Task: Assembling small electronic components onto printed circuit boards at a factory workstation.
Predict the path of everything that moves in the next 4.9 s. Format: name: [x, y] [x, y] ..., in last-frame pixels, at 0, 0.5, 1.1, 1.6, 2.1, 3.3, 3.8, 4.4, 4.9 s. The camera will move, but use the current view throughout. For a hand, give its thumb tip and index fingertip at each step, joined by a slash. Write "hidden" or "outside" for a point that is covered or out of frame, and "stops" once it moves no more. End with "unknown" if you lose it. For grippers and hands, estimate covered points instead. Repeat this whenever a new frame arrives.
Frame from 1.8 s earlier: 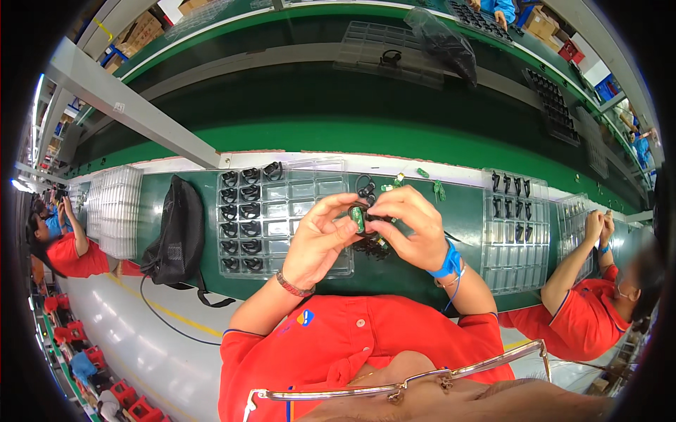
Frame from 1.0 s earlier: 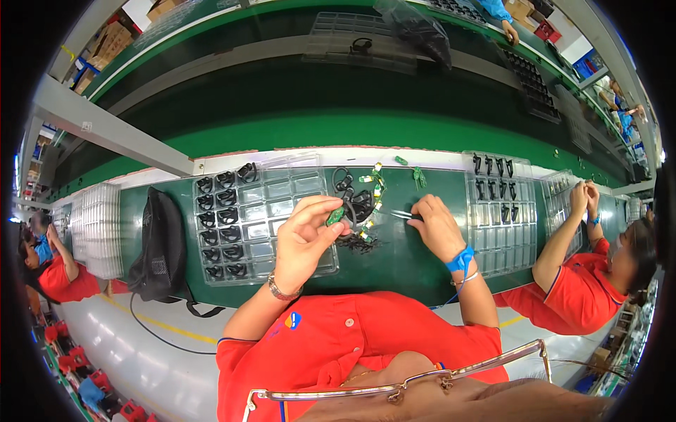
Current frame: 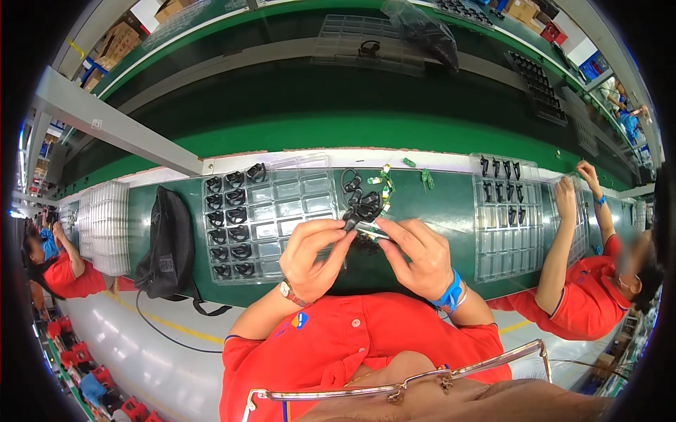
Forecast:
black ear-hook earphone with green circuit board: [351, 223] [346, 218] [343, 213] [344, 222] [347, 227] [338, 226] [337, 227] stops
white-tipped black tweezers: [378, 232] [371, 227] [369, 224] [372, 234] [371, 244] [359, 245] stops
left hand: [350, 236]/[341, 232] [341, 230]/[334, 222] [338, 227]/[333, 219] [340, 235]/[335, 222] [342, 239]/[336, 235] [340, 239]/[328, 235] [340, 239]/[328, 236] [339, 237]/[334, 237] [341, 239]/[336, 238]
right hand: [384, 243]/[381, 220] [377, 241]/[376, 217] [373, 238]/[372, 216] [376, 246]/[376, 223] [379, 252]/[379, 229] [365, 262]/[369, 231] [366, 262]/[363, 235] [371, 259]/[368, 235] [374, 263]/[371, 238]

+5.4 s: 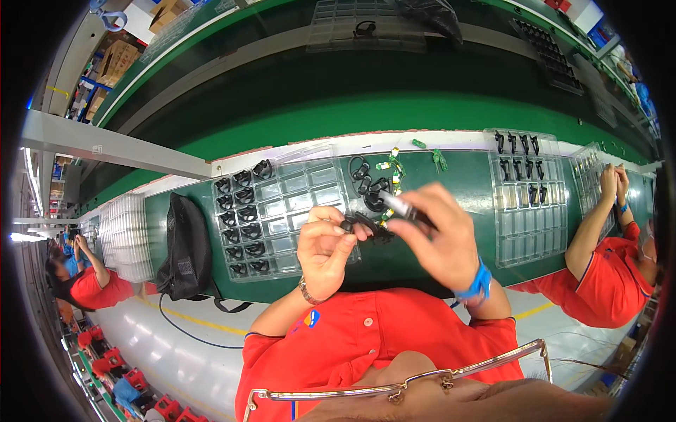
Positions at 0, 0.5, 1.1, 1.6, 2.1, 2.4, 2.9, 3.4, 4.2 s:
black ear-hook earphone with green circuit board: [351, 223] [361, 241] [363, 237] [372, 238] [370, 227] [370, 225] [368, 226] [369, 227] [366, 231]
white-tipped black tweezers: [405, 210] [387, 227] [389, 223] [398, 218] [408, 200] [393, 234] [382, 230] [374, 226] hidden
left hand: [354, 237]/[338, 231] [361, 254]/[345, 244] [363, 250]/[347, 239] [369, 252]/[354, 239] [371, 242]/[357, 230] [372, 238]/[359, 226] [371, 238]/[362, 228] [376, 240]/[366, 225] [368, 240]/[365, 225]
right hand: [395, 225]/[403, 200] [375, 233]/[365, 224] [376, 233]/[369, 221] [380, 229]/[376, 222] [405, 218]/[397, 184] [403, 244]/[393, 223] [413, 247]/[391, 222] [413, 250]/[388, 217] [391, 229]/[396, 222]

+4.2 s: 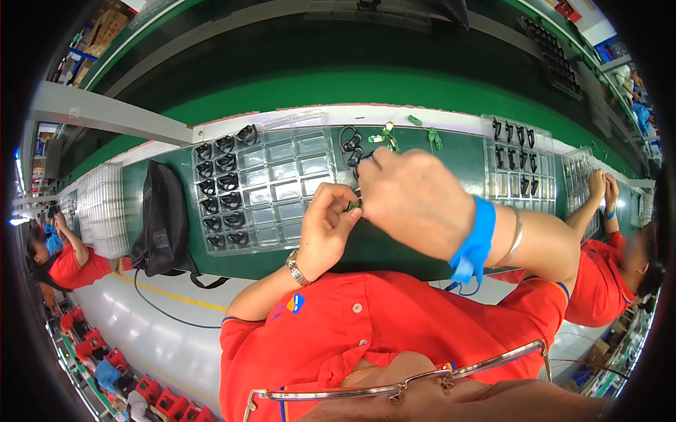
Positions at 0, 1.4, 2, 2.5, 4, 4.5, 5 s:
black ear-hook earphone with green circuit board: [353, 206] [365, 210] [368, 210] [368, 211] [373, 212] [362, 195] [355, 195]
white-tipped black tweezers: hidden [394, 191] [392, 195] [393, 195] [403, 194] [406, 176] [378, 201]
left hand: [354, 215]/[353, 199] [359, 225]/[350, 203] [365, 226]/[352, 202] [363, 226]/[352, 201] [367, 229]/[357, 207] [362, 209]/[357, 181] [360, 208]/[356, 184]
right hand: [383, 205]/[388, 197] [374, 212]/[372, 202] [376, 211]/[374, 204] [377, 208]/[374, 197] [376, 205]/[373, 202] [396, 191]/[395, 163] [385, 212]/[384, 185]

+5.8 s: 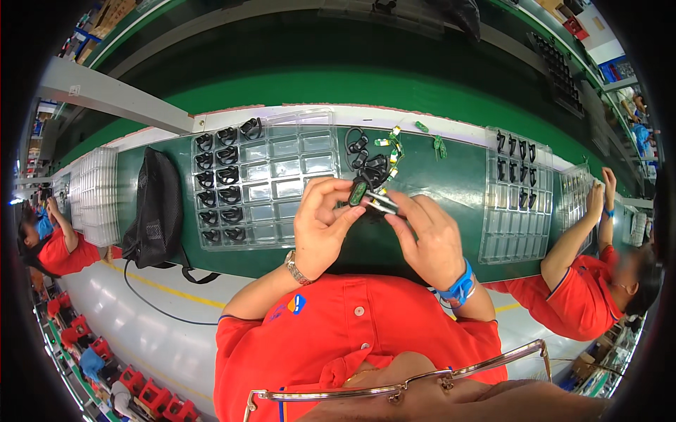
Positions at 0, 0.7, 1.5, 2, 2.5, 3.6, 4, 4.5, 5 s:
black ear-hook earphone with green circuit board: [359, 192] [353, 205] [353, 212] [358, 210] [361, 214] [358, 215] [358, 207] stops
white-tipped black tweezers: [386, 205] [381, 224] [374, 227] [377, 229] [388, 219] [385, 225] [382, 223] [381, 220] [390, 211]
left hand: [359, 211]/[347, 173] [362, 218]/[355, 189] [361, 222]/[352, 197] [363, 229]/[357, 197] [360, 230]/[349, 197] [356, 223]/[354, 208] [355, 218]/[356, 209] [351, 209]/[358, 199] [354, 212]/[357, 199]
right hand: [394, 215]/[397, 197] [389, 228]/[381, 232] [382, 236]/[374, 233] [382, 236]/[379, 227] [390, 230]/[393, 212] [388, 238]/[391, 217] [383, 233]/[386, 217] [380, 231]/[385, 213] [398, 225]/[403, 202]

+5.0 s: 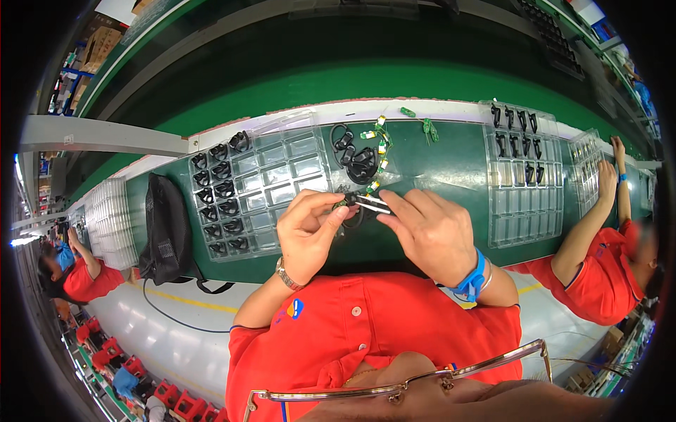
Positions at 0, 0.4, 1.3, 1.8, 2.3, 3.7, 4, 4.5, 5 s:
black ear-hook earphone with green circuit board: [348, 205] [348, 207] [350, 212] [349, 217] [331, 219] [348, 218] [343, 221] [346, 219] [362, 219]
white-tipped black tweezers: [377, 206] [371, 209] [360, 206] [391, 179] [378, 197] [371, 215] [366, 218] [367, 217] [380, 216]
left hand: [342, 210]/[344, 197] [345, 211]/[343, 198] [349, 217]/[347, 206] [345, 222]/[344, 209] [318, 212]/[324, 197] [331, 216]/[335, 199] [325, 220]/[332, 196] [329, 215]/[336, 199] [345, 227]/[340, 209]
right hand: [388, 219]/[389, 195] [386, 223]/[385, 200] [391, 226]/[392, 212] [408, 196]/[404, 174] [378, 210]/[376, 185] [369, 223]/[367, 204] [367, 225]/[366, 206] [367, 224]/[366, 206] [377, 223]/[375, 209]

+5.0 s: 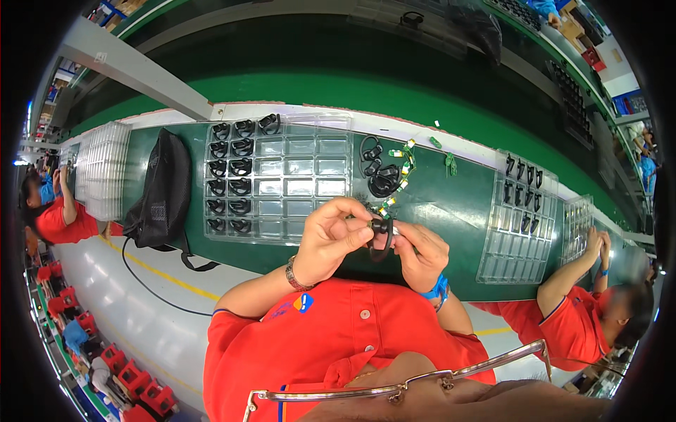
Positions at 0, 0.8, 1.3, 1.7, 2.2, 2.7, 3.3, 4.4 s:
white-tipped black tweezers: [395, 230] hidden hidden hidden hidden hidden [412, 234] [396, 237]
left hand: [366, 233]/[364, 215] [369, 237]/[369, 221] [372, 236]/[372, 223] stops
right hand: [391, 236]/[393, 223] [391, 234]/[392, 222] [394, 233]/[392, 222] [396, 235]/[392, 221] [397, 235]/[393, 221] [398, 237]/[393, 224] [416, 241]/[418, 225] [408, 250]/[405, 228]

